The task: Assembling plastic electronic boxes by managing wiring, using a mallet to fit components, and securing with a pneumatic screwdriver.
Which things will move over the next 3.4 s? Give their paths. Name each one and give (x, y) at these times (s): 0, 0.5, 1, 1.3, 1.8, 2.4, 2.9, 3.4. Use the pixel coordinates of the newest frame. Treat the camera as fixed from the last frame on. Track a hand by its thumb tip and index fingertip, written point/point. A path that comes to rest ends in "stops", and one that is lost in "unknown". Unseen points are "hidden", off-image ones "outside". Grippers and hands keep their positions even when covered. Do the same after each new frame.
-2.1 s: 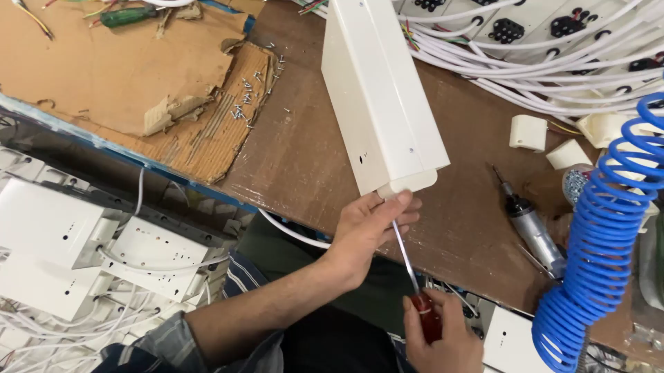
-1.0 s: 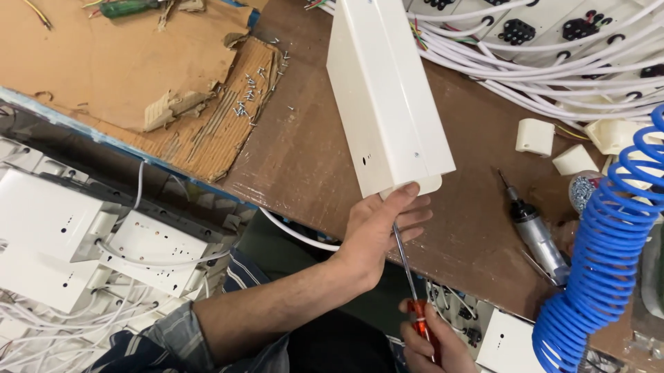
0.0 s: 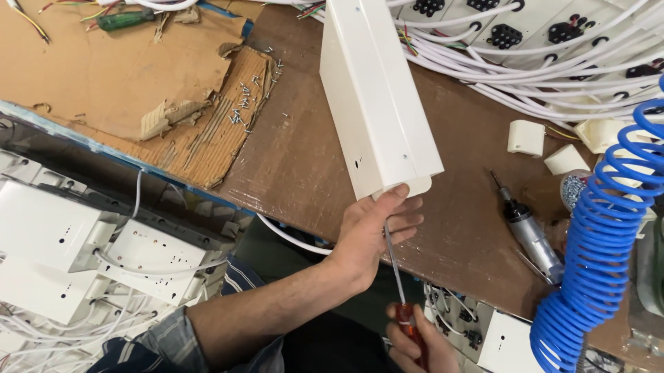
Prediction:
red-handled screwdriver: (404, 305) (411, 297) (412, 298) (410, 296) (409, 295) (409, 295) (466, 268) (466, 246)
left hand: (399, 192)/(407, 194) (398, 188)/(405, 192) (399, 188)/(405, 191) (398, 188)/(403, 191) (397, 188)/(404, 191) (399, 188)/(403, 191) (376, 211)/(383, 206) (401, 187)/(394, 167)
right hand: (419, 308)/(390, 314) (408, 305)/(403, 299) (417, 302)/(398, 302) (419, 299)/(397, 303) (423, 297)/(396, 305) (423, 295)/(398, 305) (466, 277)/(484, 265) (418, 188)/(393, 199)

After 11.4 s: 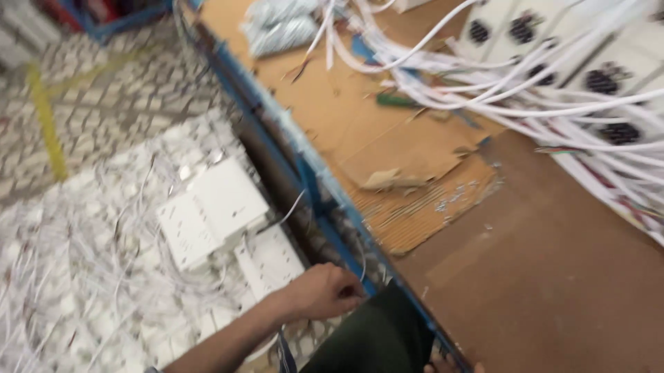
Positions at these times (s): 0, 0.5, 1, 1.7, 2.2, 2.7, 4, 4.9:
white box with black terminal and cable: hidden outside outside outside outside outside (612, 356) (630, 349)
left hand: (355, 307)/(355, 300) outside (483, 308)/(484, 295) outside outside outside (565, 347)/(642, 298) (551, 332)/(586, 254)

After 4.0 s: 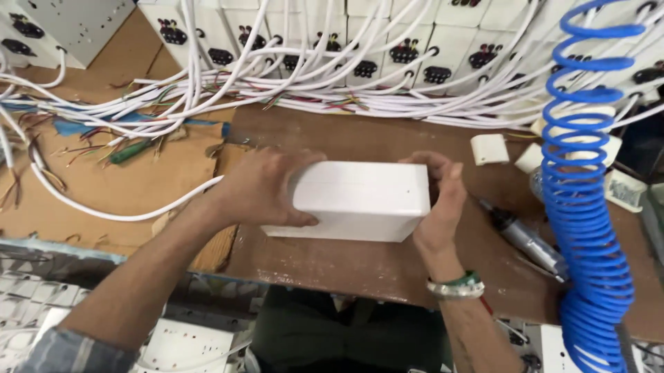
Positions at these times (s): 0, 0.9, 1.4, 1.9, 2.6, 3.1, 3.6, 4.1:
white box with black terminal and cable: (348, 199) (337, 190) stops
mallet with red tips: hidden hidden hidden outside (285, 215) (214, 226) (228, 216) (226, 216)
left hand: (312, 222)/(322, 157) (307, 218)/(268, 160) (269, 223)/(228, 195) (261, 218)/(235, 207) (320, 271)/(327, 244) (210, 257)/(224, 280) (221, 244)/(231, 269) (218, 242)/(228, 269)
right hand: (462, 166)/(418, 158) (463, 224)/(475, 219) (502, 249)/(514, 246) (621, 320)/(633, 323) (325, 306)/(338, 261) (273, 211)/(301, 151) (273, 211)/(303, 159) (274, 212)/(301, 159)

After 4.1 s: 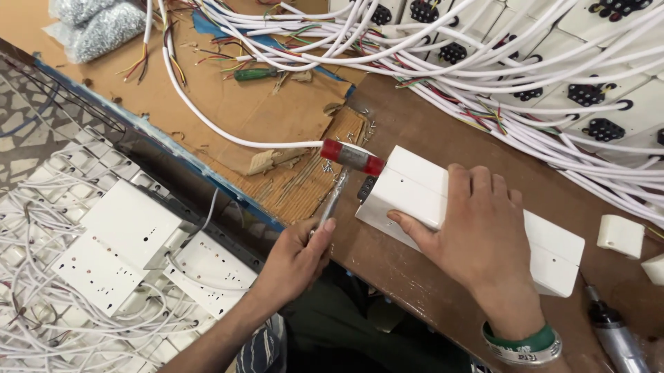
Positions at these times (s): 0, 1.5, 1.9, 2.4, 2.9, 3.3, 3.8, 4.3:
white box with black terminal and cable: (469, 223) (480, 228) (483, 229) (482, 228) (487, 227) (481, 221) (484, 221) (483, 215)
mallet with red tips: (336, 195) (401, 286) (412, 281) (536, 363) (525, 341) (585, 311) (579, 309) (579, 309)
silver pneumatic screwdriver: (616, 340) (616, 340) (616, 340) (616, 340) (616, 340) (616, 340) (630, 355) outside
left hand: (326, 221)/(322, 250) (392, 135)/(412, 146) (400, 137)/(414, 157) (532, 287)/(522, 200) (536, 289)/(516, 202) (532, 281)/(508, 199) (528, 286)/(509, 202) outside/(644, 325)
right hand: (398, 220)/(455, 180) (397, 312)/(394, 313) (398, 305)/(404, 316) (527, 370)/outside (520, 352)/(482, 366) (573, 331)/(588, 338) (627, 359)/outside outside

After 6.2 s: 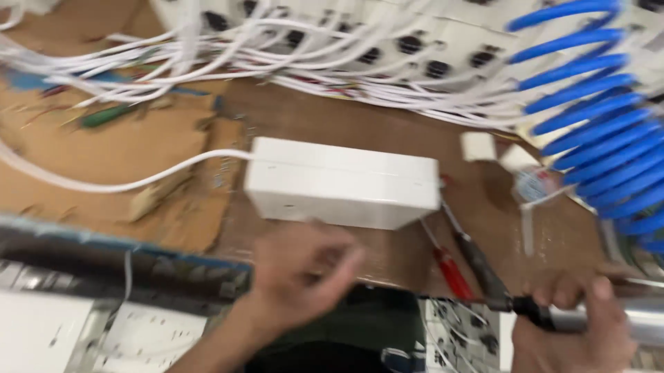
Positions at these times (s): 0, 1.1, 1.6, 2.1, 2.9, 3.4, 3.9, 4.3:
silver pneumatic screwdriver: (597, 319) hidden hidden (517, 261) (505, 290) (501, 286) (497, 269) (516, 192)
blue coiled air hose: (597, 119) hidden hidden (497, 77) (521, 98) (528, 97) (522, 98) (534, 65)
small round cup of screws: (534, 186) (347, 296) (169, 187) (181, 200) stops
small silver screw: hidden hidden hidden hidden (378, 272) (380, 271) (389, 267) (405, 203)
left hand: (358, 251)/(350, 247) (347, 323)/(359, 254) (200, 201)/(172, 166) (176, 196)/(176, 191) (365, 271)/(373, 269) (367, 272)/(376, 265) (380, 277)/(386, 260) (409, 215)/(407, 165)

